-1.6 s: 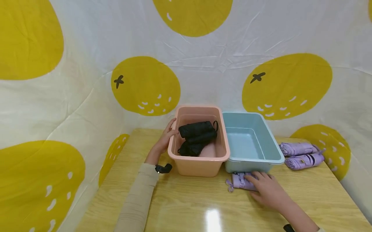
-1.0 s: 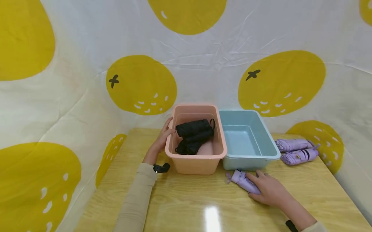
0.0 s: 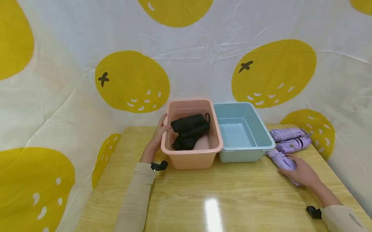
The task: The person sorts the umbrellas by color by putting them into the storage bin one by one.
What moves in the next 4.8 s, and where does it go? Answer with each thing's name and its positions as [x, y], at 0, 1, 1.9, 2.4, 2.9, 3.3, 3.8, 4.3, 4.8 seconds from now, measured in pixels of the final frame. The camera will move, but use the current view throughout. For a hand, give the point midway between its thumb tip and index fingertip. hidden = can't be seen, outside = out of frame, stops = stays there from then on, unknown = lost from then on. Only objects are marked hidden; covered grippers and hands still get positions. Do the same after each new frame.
folded purple umbrella: [285, 164] [294, 148] [265, 113] [242, 114] [235, 119] [234, 123] [230, 125] [230, 133] [230, 135]
right hand: [284, 163] [292, 141] [262, 105] [240, 110] [231, 115] [231, 119] [227, 122] [226, 128] [226, 124]

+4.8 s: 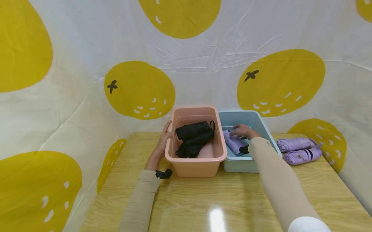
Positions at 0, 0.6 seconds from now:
right hand: [231, 132] [240, 110]

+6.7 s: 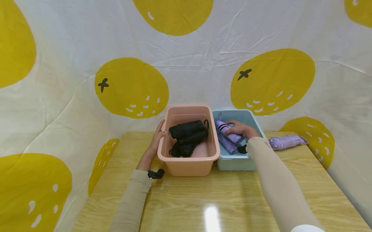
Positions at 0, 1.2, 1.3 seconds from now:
right hand: [225, 130] [222, 121] [222, 121]

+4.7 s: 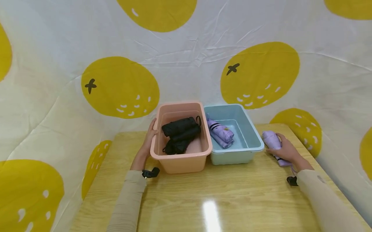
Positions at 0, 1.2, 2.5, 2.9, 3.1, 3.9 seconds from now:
folded purple striped umbrella: [277, 148] hidden [237, 113] [233, 119] [232, 120] [230, 126]

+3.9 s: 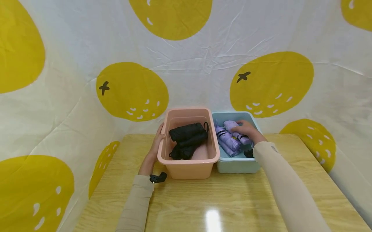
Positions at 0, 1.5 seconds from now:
right hand: [235, 127] [230, 119]

